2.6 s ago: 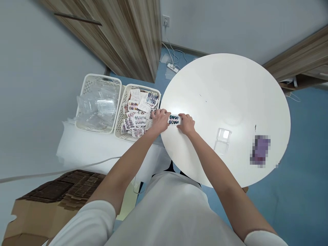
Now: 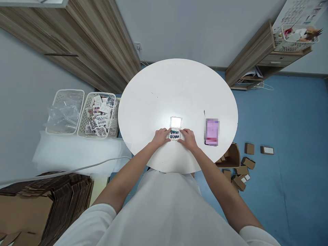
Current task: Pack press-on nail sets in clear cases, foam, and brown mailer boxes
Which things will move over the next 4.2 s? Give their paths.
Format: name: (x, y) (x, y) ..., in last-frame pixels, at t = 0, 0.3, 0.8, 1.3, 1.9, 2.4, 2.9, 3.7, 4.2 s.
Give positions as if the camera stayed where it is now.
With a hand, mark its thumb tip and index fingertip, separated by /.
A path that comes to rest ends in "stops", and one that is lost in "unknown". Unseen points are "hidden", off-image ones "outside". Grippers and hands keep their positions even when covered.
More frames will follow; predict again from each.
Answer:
white card of dark press-on nails: (175, 135) (175, 134) (175, 134) (173, 138) (172, 148) (172, 149) (171, 148) (172, 148) (170, 145)
clear hinged plastic case: (175, 129) (175, 129) (176, 129) (173, 133) (173, 143) (172, 145) (172, 142) (173, 143) (170, 144)
left hand: (170, 140)/(172, 130) (170, 140)/(172, 129) (170, 140)/(170, 134) (167, 142)/(172, 137) (165, 148)/(166, 143) (165, 151)/(165, 146) (164, 151)/(165, 145) (165, 148)/(167, 144) (161, 144)/(164, 142)
right hand: (178, 140)/(180, 131) (179, 140)/(180, 131) (182, 138)/(182, 129) (178, 144)/(177, 134) (178, 155)/(179, 142) (181, 153)/(183, 141) (181, 139)/(181, 134) (182, 141)/(181, 137) (179, 145)/(177, 141)

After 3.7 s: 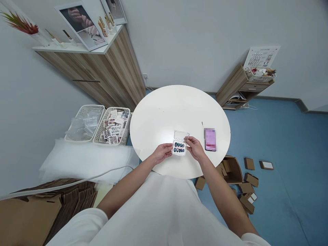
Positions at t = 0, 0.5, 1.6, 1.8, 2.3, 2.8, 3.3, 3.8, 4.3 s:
white card of dark press-on nails: (179, 148) (177, 145) (181, 146) (180, 146) (180, 150) (172, 149) (149, 141) (142, 132) (142, 131)
clear hinged plastic case: (180, 143) (177, 144) (181, 146) (180, 146) (180, 150) (172, 149) (150, 141) (143, 132) (142, 131)
left hand: (173, 148)/(174, 146) (170, 144)/(172, 144) (176, 151)/(174, 146) (176, 151)/(173, 147) (177, 160)/(173, 140) (168, 158)/(167, 143) (147, 148)/(147, 135) (139, 137)/(139, 127) (139, 138)/(137, 128)
right hand: (187, 141)/(186, 139) (185, 144)/(183, 141) (186, 150)/(187, 148) (186, 150)/(186, 148) (186, 153)/(187, 143) (176, 157)/(176, 142) (154, 147)/(156, 135) (146, 138)/(148, 128) (146, 138)/(149, 127)

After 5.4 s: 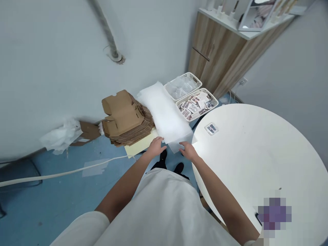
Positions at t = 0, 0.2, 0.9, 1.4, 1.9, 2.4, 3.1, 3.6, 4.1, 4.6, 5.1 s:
thin white foam sheet: (167, 116) (167, 116) (167, 116) (166, 116) (166, 116) (166, 119) (197, 133) (219, 146) (220, 155) (220, 164) (224, 167)
left hand: (166, 146)/(164, 139) (166, 139)/(165, 132) (163, 123)/(166, 126) (160, 134)/(161, 134) (168, 133)/(169, 129) (149, 115)/(150, 113) (178, 132)/(176, 120) (207, 147)/(209, 133) unknown
right hand: (180, 149)/(179, 143) (175, 138)/(173, 132) (169, 129)/(170, 124) (169, 123)/(173, 121) (173, 125)/(170, 127) (180, 126)/(184, 127) (212, 145)/(214, 145) (250, 188)/(250, 174) (227, 197)/(249, 187) (231, 192)/(234, 182) (224, 193)/(230, 185)

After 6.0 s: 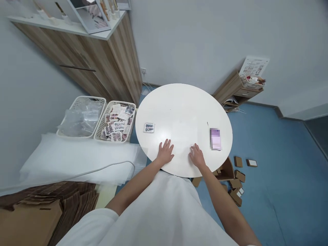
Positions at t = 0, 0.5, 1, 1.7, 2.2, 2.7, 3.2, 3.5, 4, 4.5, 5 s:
white card of dark press-on nails: (149, 128) (149, 128) (153, 130) (185, 145) (187, 147) (190, 149) (190, 149) (190, 149) hidden hidden hidden
clear hinged plastic case: (149, 128) (149, 128) (153, 130) (185, 145) (187, 147) (190, 149) (190, 149) (190, 149) (190, 149) hidden hidden
thin white foam sheet: (179, 137) (179, 137) (179, 137) (179, 137) (179, 137) (179, 137) (182, 144) (183, 146) (182, 144) (184, 144) (182, 151)
left hand: (172, 155)/(173, 146) (144, 133)/(141, 127) (149, 137)/(150, 132) (179, 152)/(182, 147) (179, 156)/(179, 148) (176, 166)/(176, 161) (175, 164)/(177, 163) (176, 160)/(178, 160) (177, 148)/(177, 142) (182, 158)/(186, 153) (182, 167)/(185, 160)
right hand: (192, 153)/(191, 148) (159, 136)/(158, 128) (160, 139)/(160, 129) (192, 157)/(190, 147) (192, 160)/(189, 151) (193, 167)/(191, 164) (196, 163)/(195, 165) (195, 169)/(195, 163) (196, 152)/(196, 154) (193, 156)/(192, 151) (189, 167)/(188, 161)

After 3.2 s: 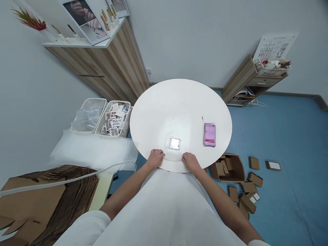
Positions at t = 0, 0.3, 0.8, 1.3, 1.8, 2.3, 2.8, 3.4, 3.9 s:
thin white foam sheet: (175, 140) (175, 142) (176, 140) (177, 140) (175, 147) (175, 146) (174, 143) stops
left hand: (162, 158)/(165, 157) (163, 154)/(166, 155) (164, 143)/(165, 137) (170, 153)/(174, 148) (168, 162)/(172, 155) (169, 159)/(171, 155) (168, 150)/(170, 145) (168, 152)/(169, 145) (168, 153)/(169, 148)
right hand: (184, 159)/(183, 161) (181, 164)/(182, 158) (185, 148)/(186, 150) (181, 151)/(180, 147) (177, 162)/(176, 156) (177, 158)/(177, 155) (178, 147)/(177, 145) (176, 155)/(176, 147) (178, 154)/(176, 150)

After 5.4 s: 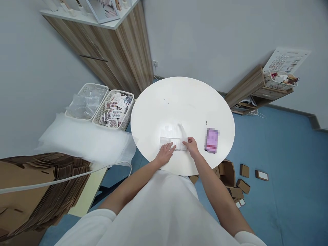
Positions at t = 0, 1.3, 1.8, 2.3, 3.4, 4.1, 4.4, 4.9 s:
thin white foam sheet: (173, 140) (177, 139) (176, 139) (174, 140) (178, 138) (177, 142) (175, 149) (176, 143)
left hand: (171, 154)/(176, 147) (175, 157)/(179, 149) (171, 154)/(168, 144) (168, 143)/(161, 139) (178, 157)/(181, 147) (175, 157)/(176, 147) (169, 161)/(172, 154) (173, 147)/(171, 143)
right hand: (183, 142)/(186, 139) (186, 146)/(184, 140) (180, 151)/(179, 146) (179, 152)/(179, 148) (182, 154)/(177, 141) (177, 156)/(176, 147) (175, 162)/(175, 156) (179, 145)/(179, 145)

